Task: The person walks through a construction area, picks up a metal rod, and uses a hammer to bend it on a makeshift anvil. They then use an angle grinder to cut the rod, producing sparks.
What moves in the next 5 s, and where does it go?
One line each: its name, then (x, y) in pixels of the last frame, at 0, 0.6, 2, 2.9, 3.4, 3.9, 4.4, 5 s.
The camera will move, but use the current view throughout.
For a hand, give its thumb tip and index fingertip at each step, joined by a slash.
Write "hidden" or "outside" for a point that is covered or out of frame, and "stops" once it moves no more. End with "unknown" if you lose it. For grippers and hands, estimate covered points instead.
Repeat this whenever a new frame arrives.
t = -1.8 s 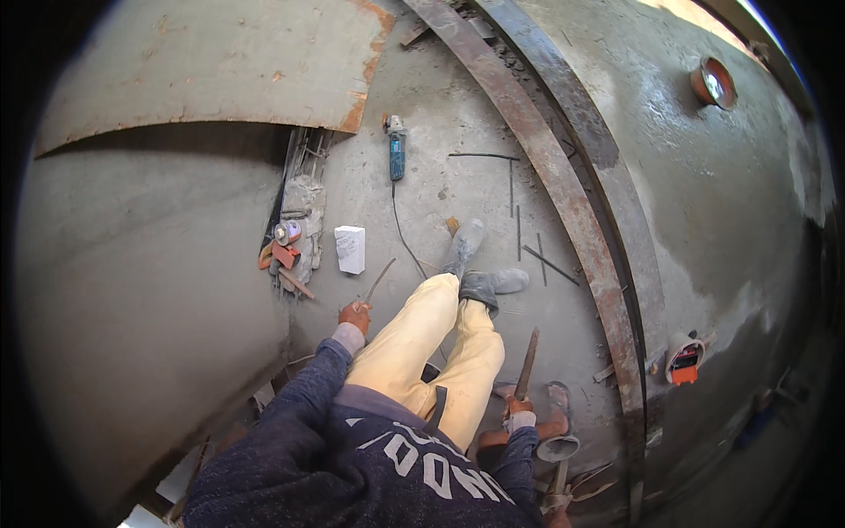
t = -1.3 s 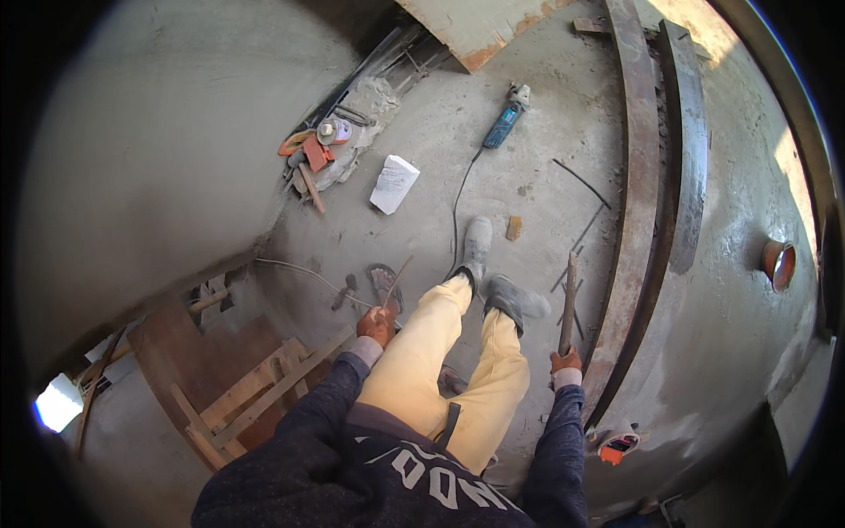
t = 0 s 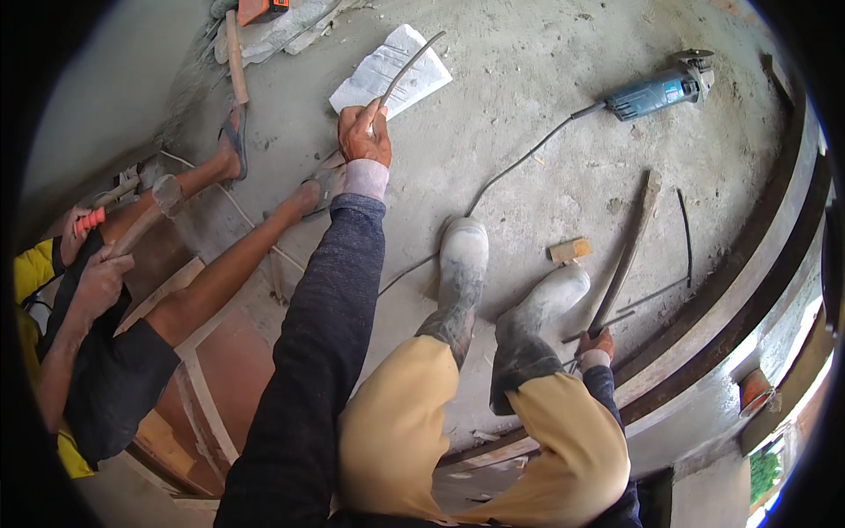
slightly bent thin metal rod: (400, 75) (495, 100) (495, 100) (495, 100) (495, 100) (499, 94) (497, 77) (501, 81)
rusty metal pipe: (626, 257) (597, 269) stops
blue angle grinder: (660, 91) (660, 91) (614, 152) (623, 200) (608, 191) (612, 190) (620, 131) (602, 119)
left hand: (386, 111)/(383, 101) (419, 110)/(371, 54) (610, 195)/(602, 165) (592, 254)/(596, 194) (590, 244)/(581, 186) (505, 130)/(497, 109) (502, 75)/(500, 71) (500, 85)/(501, 82)
right hand: (584, 334)/(600, 334) (654, 89)/(666, 108) (601, 171)/(625, 156) (662, 201)/(620, 172) (651, 184)/(606, 163) (604, 175)/(609, 171) (604, 138)/(631, 111) (583, 135)/(620, 112)

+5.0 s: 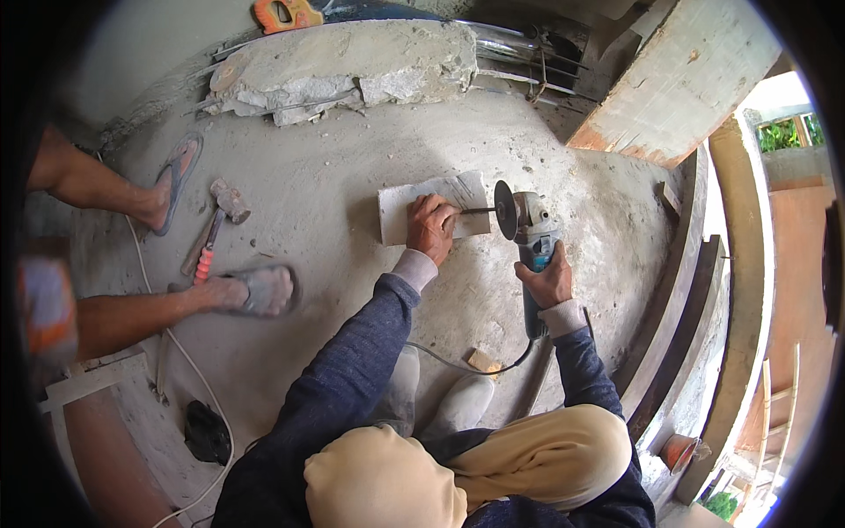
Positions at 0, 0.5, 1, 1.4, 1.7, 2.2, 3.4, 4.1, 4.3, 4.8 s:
blue angle grinder: (536, 251) (531, 251) (533, 247) (534, 247) (536, 246) (540, 244) (543, 236) stops

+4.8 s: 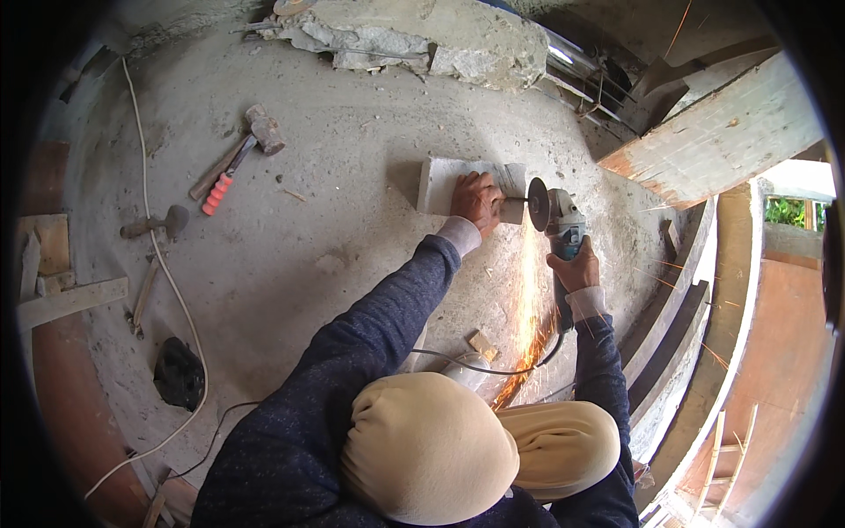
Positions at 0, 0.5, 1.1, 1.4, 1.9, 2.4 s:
slightly bent thin metal rod: (503, 199) (501, 194) (522, 214) stops
blue angle grinder: (568, 240) (559, 245) (583, 325) (587, 377) (577, 465) (558, 476)
straight thin metal rod: hidden hidden hidden hidden (543, 400) (504, 422)
left hand: (493, 205)/(497, 202) (493, 202)/(497, 198) (538, 213)/(535, 197) (512, 313)/(511, 306) (524, 408)/(527, 396) (499, 419)/(501, 419)
right hand: (550, 256)/(571, 241) (550, 264)/(574, 250) (579, 323)/(584, 318) (593, 369)/(587, 368) (591, 461)/(581, 451) (571, 482)/(560, 474)

